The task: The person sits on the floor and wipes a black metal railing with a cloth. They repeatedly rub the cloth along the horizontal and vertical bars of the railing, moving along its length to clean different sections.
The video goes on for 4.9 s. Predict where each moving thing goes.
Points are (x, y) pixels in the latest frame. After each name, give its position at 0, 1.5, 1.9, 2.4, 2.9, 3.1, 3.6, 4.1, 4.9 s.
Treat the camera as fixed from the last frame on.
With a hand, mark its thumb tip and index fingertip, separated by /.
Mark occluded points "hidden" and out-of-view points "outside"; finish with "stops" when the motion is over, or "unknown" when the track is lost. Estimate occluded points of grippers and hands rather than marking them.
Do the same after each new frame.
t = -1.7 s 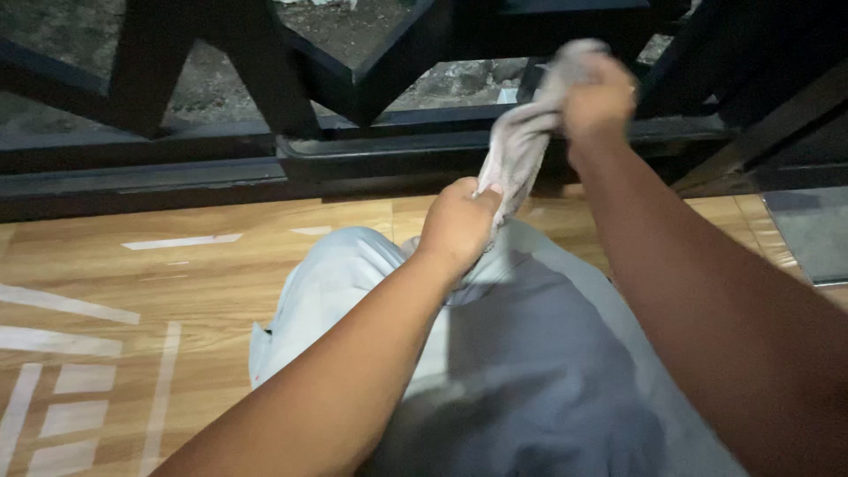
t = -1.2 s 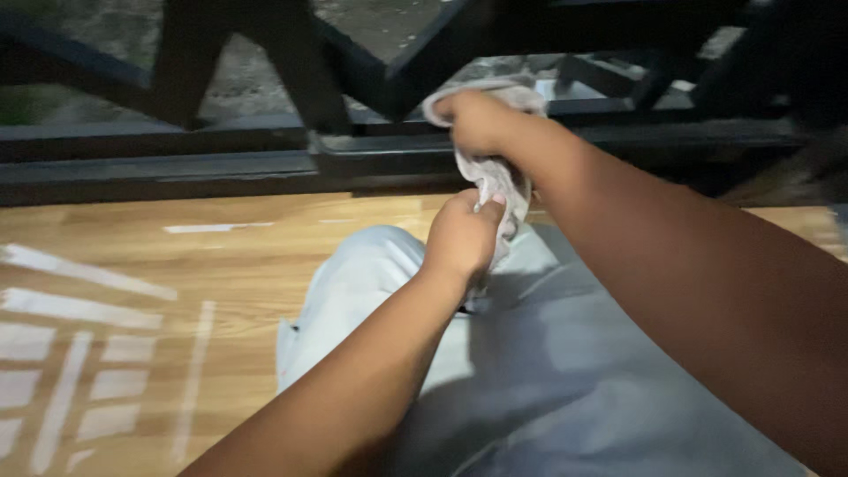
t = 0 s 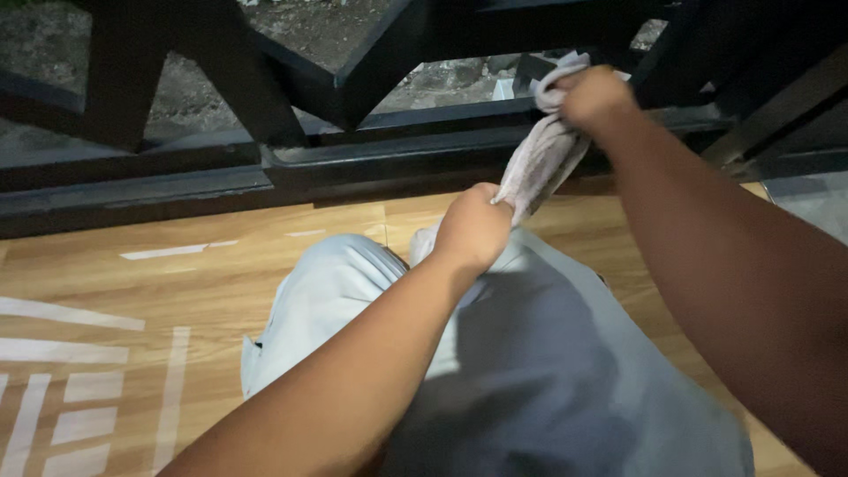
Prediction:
light grey cloth: (543, 156) (578, 168) (586, 154) (564, 172) (592, 131) (575, 110) (600, 149) (628, 122) (609, 164)
left hand: (509, 200)/(507, 197) (543, 208)/(538, 200) (535, 214)/(534, 204) (533, 216)/(531, 215) (554, 217)/(524, 206) (562, 176)/(540, 165) (571, 183)/(573, 192) (576, 198)/(563, 187) (592, 213)/(583, 202)
right hand: (560, 106)/(563, 89) (642, 78)/(644, 65) (648, 58)/(653, 62) (594, 98)/(600, 91) (657, 101)/(678, 58) (650, 19)/(652, 1) (652, 83)/(656, 75) (718, 48)/(728, 20) (636, 117)/(625, 107)

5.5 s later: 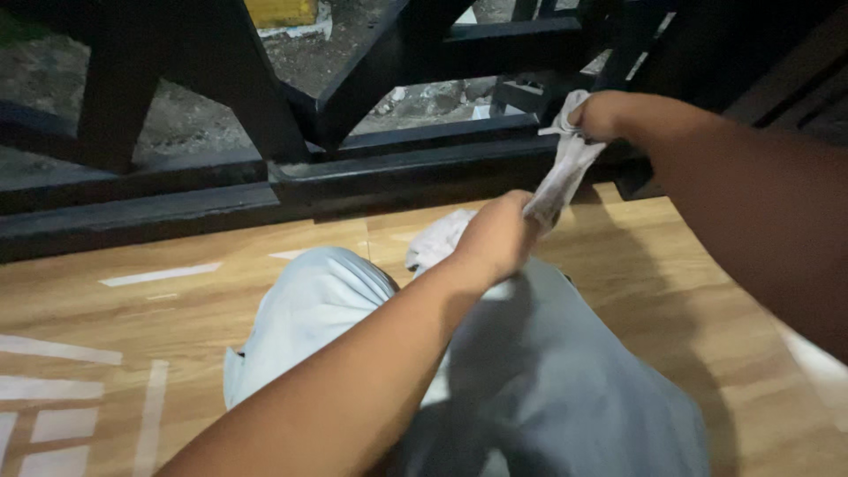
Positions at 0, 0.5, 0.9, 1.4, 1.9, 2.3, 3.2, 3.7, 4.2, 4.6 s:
light grey cloth: (563, 172) (639, 158) (573, 154) (559, 162) (579, 164) (579, 171) (615, 175) (415, 202) (564, 172) (616, 181)
left hand: (542, 223)/(540, 211) (567, 216)/(567, 230) (544, 187)/(539, 189) (537, 199)/(537, 201) (553, 219)/(544, 212) (547, 211)/(540, 213) (572, 212)/(568, 218) (370, 132)/(378, 141) (510, 207)/(505, 194) (572, 195)/(574, 183)
right hand: (587, 133)/(574, 137) (719, 123)/(720, 93) (574, 106)/(564, 99) (570, 113)/(556, 105) (577, 119)/(558, 106) (574, 111)/(561, 97) (627, 122)/(633, 118) (413, 159)/(415, 156) (635, 116)/(624, 109) (658, 127)/(655, 125)

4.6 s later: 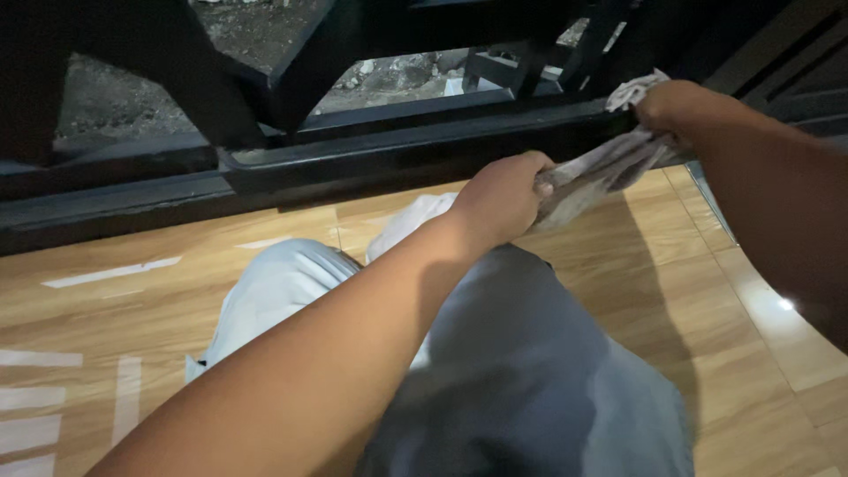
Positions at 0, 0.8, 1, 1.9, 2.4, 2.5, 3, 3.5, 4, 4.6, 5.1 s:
light grey cloth: (596, 172) (370, 187) (341, 206) (337, 207) (463, 175) (461, 151) (386, 158) (460, 143) (516, 133) (510, 115) (531, 134)
left hand: (549, 185)/(553, 172) (318, 143)/(335, 132) (288, 161)/(301, 149) (279, 177)/(294, 161) (400, 202)/(391, 184) (413, 187)/(401, 168) (388, 178)/(377, 162) (437, 194)/(441, 173) (459, 201)/(462, 176) (460, 195)/(464, 163) (454, 197)/(460, 172)
right hand: (641, 118)/(638, 116) (396, 147)/(390, 138) (319, 157)/(295, 138) (313, 159)/(307, 154) (519, 110)/(503, 100) (517, 89)/(499, 69) (393, 120)/(351, 94) (486, 109)/(479, 94) (577, 62)/(577, 47) (565, 27)/(568, 19) (624, 99)/(618, 90)

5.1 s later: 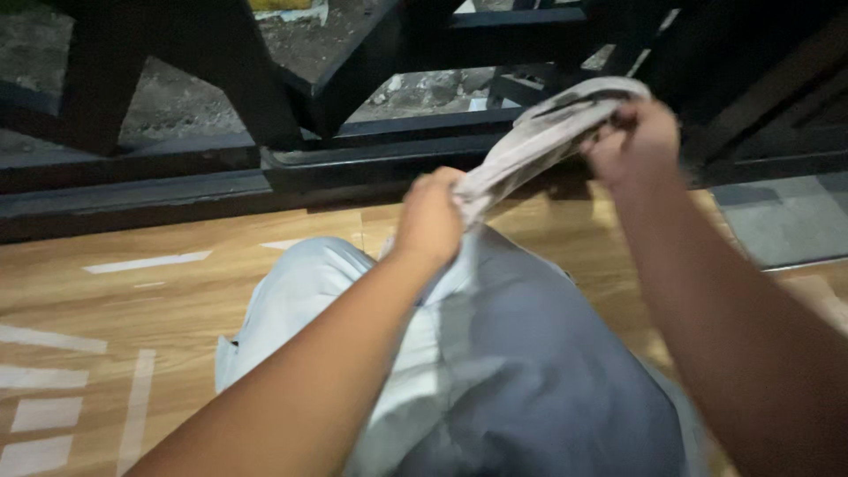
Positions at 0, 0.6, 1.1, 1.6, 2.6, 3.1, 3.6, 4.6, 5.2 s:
light grey cloth: (530, 146) (431, 120) (381, 184) (406, 145) (389, 182) (420, 148) (428, 163) (408, 174) (393, 183)
left hand: (459, 204)/(464, 181) (367, 238)/(354, 240) (321, 148)/(351, 147) (313, 120)/(350, 111) (334, 164)/(365, 158) (335, 148)/(365, 141) (346, 171)/(378, 165) (344, 171)/(374, 165) (321, 187)/(339, 178)
right hand: (617, 113)/(611, 105) outside (371, 155)/(365, 147) (429, 13)/(437, 14) (373, 78)/(373, 65) (475, 46)/(466, 29) (405, 36)/(390, 15) (451, 116)/(425, 73) (417, 132)/(387, 113)

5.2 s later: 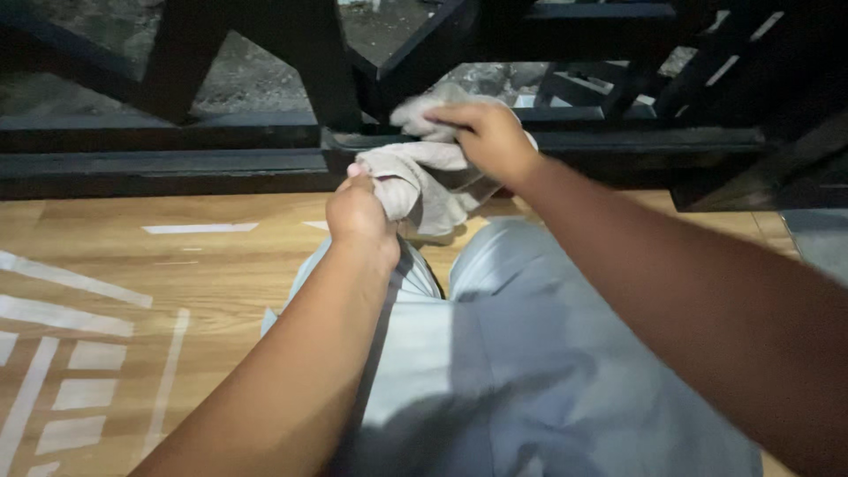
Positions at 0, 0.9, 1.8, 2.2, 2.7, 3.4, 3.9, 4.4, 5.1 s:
light grey cloth: (431, 172) (325, 158) (362, 166) (392, 163) (349, 193) (337, 178) (381, 173) (371, 172) (386, 178)
black metal sliding gate panel: (546, 86) (497, 79) (539, 87) (585, 97) (600, 87) stops
left hand: (358, 170)/(376, 163) (254, 133)/(240, 95) (292, 95)/(278, 98) (320, 130)/(320, 111) (321, 136)/(319, 118) (282, 130)/(279, 121) (356, 135)/(358, 118) (318, 86)/(301, 70) (333, 90)/(327, 59)
right hand: (462, 123)/(433, 99) (362, 160)/(341, 138) (456, 152)/(433, 138) (495, 159)/(482, 136) (404, 178)/(409, 166) (423, 171)/(424, 164) (433, 166)/(436, 157) (432, 161)/(436, 156) (434, 168)/(438, 161)

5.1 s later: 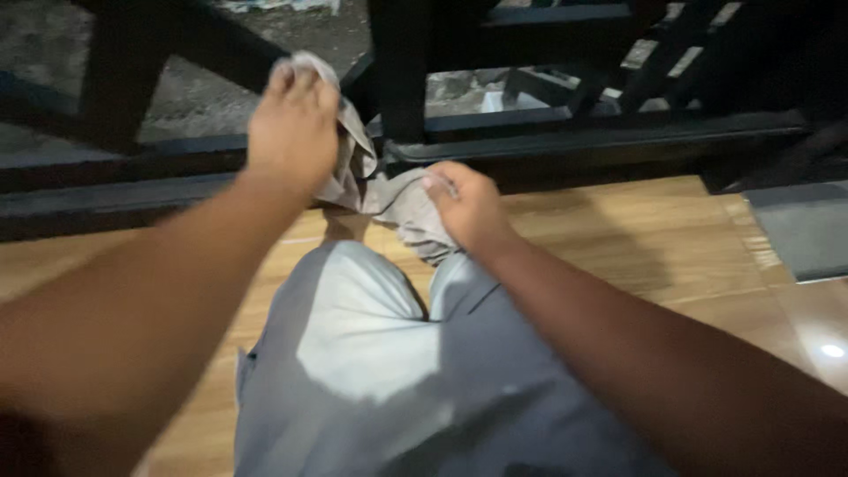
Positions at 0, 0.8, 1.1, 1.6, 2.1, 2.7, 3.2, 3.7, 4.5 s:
light grey cloth: (378, 192) (351, 184) (298, 204) (305, 170) (347, 203) (324, 193) (388, 193) (287, 193) (333, 211)
left hand: (320, 107)/(313, 76) (262, 105)/(262, 83) (173, 153)/(178, 142) (181, 130)/(169, 118) (261, 139)/(249, 121) (203, 137)/(184, 122) (291, 146)/(274, 126) (178, 143)/(151, 131) (251, 173)/(216, 154)
right hand: (425, 180)/(429, 172) (442, 171)/(443, 169) (455, 161)/(450, 161) (467, 151)/(462, 153) (386, 183)/(385, 175) (395, 173)/(391, 175) (406, 162)/(401, 166) (398, 172)/(396, 172) (418, 172)/(420, 158)

